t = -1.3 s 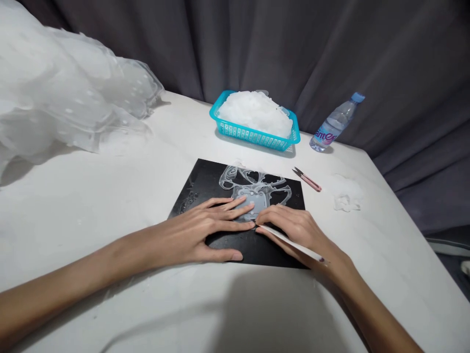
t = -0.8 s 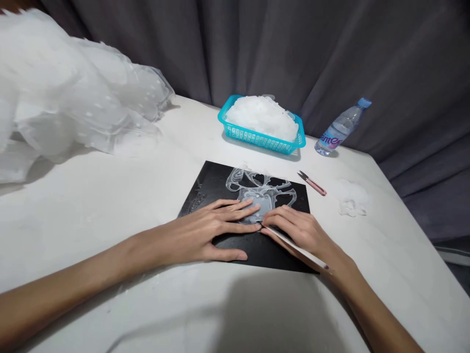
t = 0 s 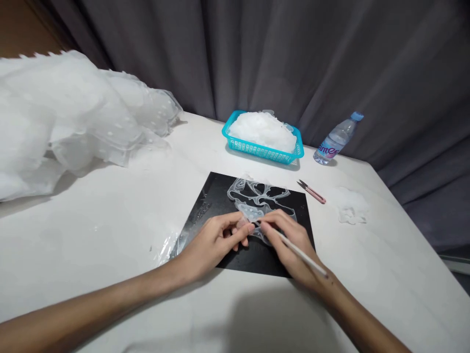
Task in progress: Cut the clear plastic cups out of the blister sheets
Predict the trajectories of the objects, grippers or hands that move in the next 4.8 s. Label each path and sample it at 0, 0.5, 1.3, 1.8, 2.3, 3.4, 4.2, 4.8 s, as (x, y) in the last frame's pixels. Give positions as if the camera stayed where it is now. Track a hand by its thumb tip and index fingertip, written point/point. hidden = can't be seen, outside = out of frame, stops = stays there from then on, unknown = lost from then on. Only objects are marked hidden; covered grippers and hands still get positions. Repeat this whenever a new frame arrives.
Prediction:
white pen-shaped craft knife: (295, 249) (329, 230) (278, 254) (292, 208) (297, 223) (284, 214) (362, 194) (342, 201)
cut-up clear blister sheet remnant: (257, 206) (273, 205) (260, 217) (272, 216) (267, 213) (276, 195) (359, 199) (369, 224)
left hand: (257, 226)/(249, 242) (247, 217)/(227, 221) (259, 228)/(262, 212) (256, 242)/(260, 241) (252, 232)/(254, 229) (241, 212)/(242, 204) (237, 209)/(238, 204) (161, 140)/(149, 124)
right hand: (268, 223)/(258, 224) (297, 200)/(290, 200) (260, 230)/(257, 219) (288, 198)/(286, 202) (283, 203)/(285, 206) (286, 200)/(275, 191) (348, 186)/(353, 184) (342, 183)/(338, 193)

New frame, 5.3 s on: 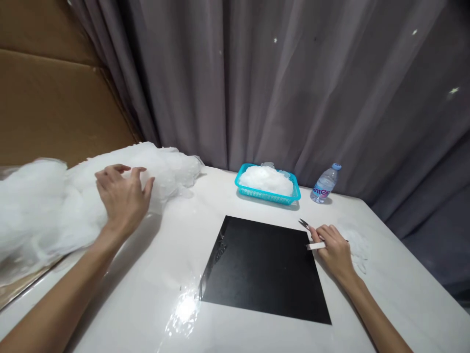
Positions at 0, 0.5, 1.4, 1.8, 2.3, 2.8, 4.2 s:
white pen-shaped craft knife: (316, 246) (310, 248) (311, 253) (303, 230) (374, 192) (312, 218) (331, 260)
clear blister sheet of square cups: hidden hidden (192, 118) (238, 218) (265, 218) (269, 248) (265, 257)
left hand: (156, 176)/(144, 169) (163, 181)/(161, 181) (166, 24)/(159, 32) (250, 138)/(240, 155) (234, 146)/(231, 171) (243, 204)/(240, 207) (246, 210)/(245, 210)
right hand: (311, 230)/(314, 241) (305, 233)/(308, 241) (301, 232)/(300, 238) (279, 209)/(275, 213) (325, 175)/(321, 192) (302, 222)/(309, 227) (309, 227)/(322, 239)

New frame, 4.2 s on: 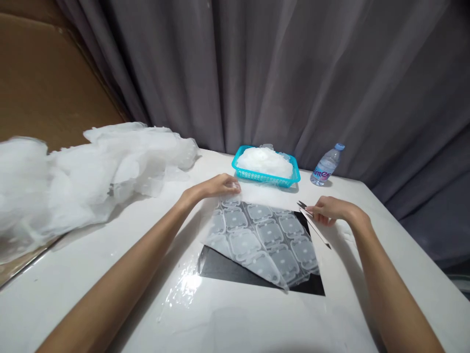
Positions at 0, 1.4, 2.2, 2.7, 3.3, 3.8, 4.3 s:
pink thread snips: (308, 210) (286, 185) (295, 216) (305, 213) (301, 214) (298, 285) (284, 314)
clear blister sheet of square cups: (261, 237) (264, 239) (258, 237) (270, 235) (250, 235) (266, 241) (259, 239)
left hand: (240, 193)/(240, 193) (262, 187)/(259, 188) (214, 202)/(190, 210) (238, 216)/(227, 217) (220, 210)/(208, 207) (249, 260)/(249, 231) (250, 276)/(261, 270)
right hand: (305, 209)/(318, 220) (284, 190)/(284, 188) (289, 222)/(296, 220) (301, 217)/(305, 218) (295, 214)/(303, 215) (294, 281)/(287, 285) (286, 295)/(267, 302)

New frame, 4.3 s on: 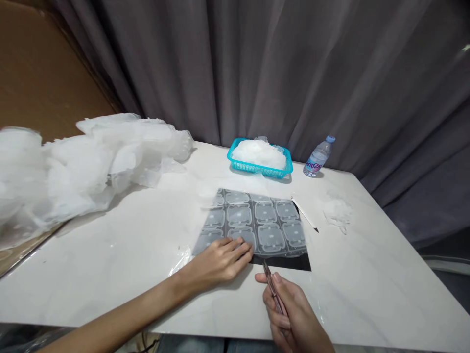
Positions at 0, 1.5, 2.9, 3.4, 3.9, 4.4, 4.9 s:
pink thread snips: (272, 284) (268, 278) (260, 268) (260, 268) (259, 259) (258, 255) (255, 249)
left hand: (243, 256)/(253, 251) (248, 265)/(253, 261) (243, 270)/(247, 271) (245, 271)/(244, 275) (244, 276)/(244, 276) (244, 272)/(240, 275) (244, 278)/(239, 281)
right hand: (273, 269)/(258, 278) (267, 259)/(259, 272) (262, 251)/(255, 267) (261, 252)/(255, 270) (262, 244)/(255, 262) (258, 242)/(255, 257) (256, 239)/(257, 254)

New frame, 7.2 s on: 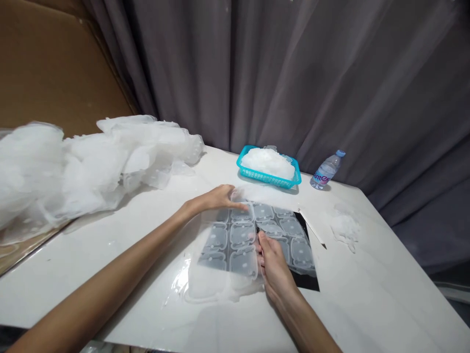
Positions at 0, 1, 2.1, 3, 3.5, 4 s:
pink thread snips: (258, 236) (258, 232) (254, 224) (250, 215) (250, 217) (247, 221)
clear blister sheet of square cups: (250, 243) (250, 241) (247, 241) (243, 240) (242, 241) (239, 243)
left hand: (249, 207)/(234, 199) (247, 202)/(240, 189) (244, 212)/(244, 191) (241, 208)/(242, 186) (238, 201)/(236, 200) (236, 206)/(229, 200)
right hand: (257, 227)/(255, 245) (258, 225)/(254, 243) (255, 220)/(256, 236) (247, 207)/(248, 223) (246, 208)/(248, 226) (243, 208)/(248, 229)

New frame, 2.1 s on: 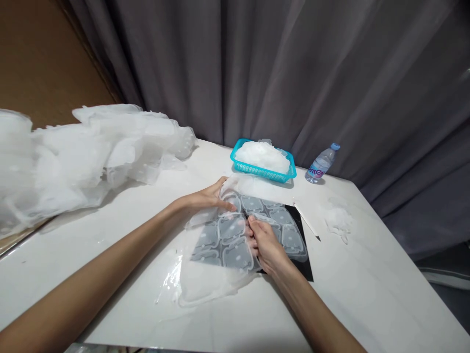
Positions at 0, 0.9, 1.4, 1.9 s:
pink thread snips: (248, 220) (244, 210) (244, 212) (241, 216)
left hand: (238, 208)/(238, 186) (235, 204)/(235, 181) (232, 196)/(229, 195) (230, 201)/(222, 196)
right hand: (248, 215)/(250, 231) (241, 202)/(243, 218) (240, 203)/(242, 222) (237, 203)/(242, 224)

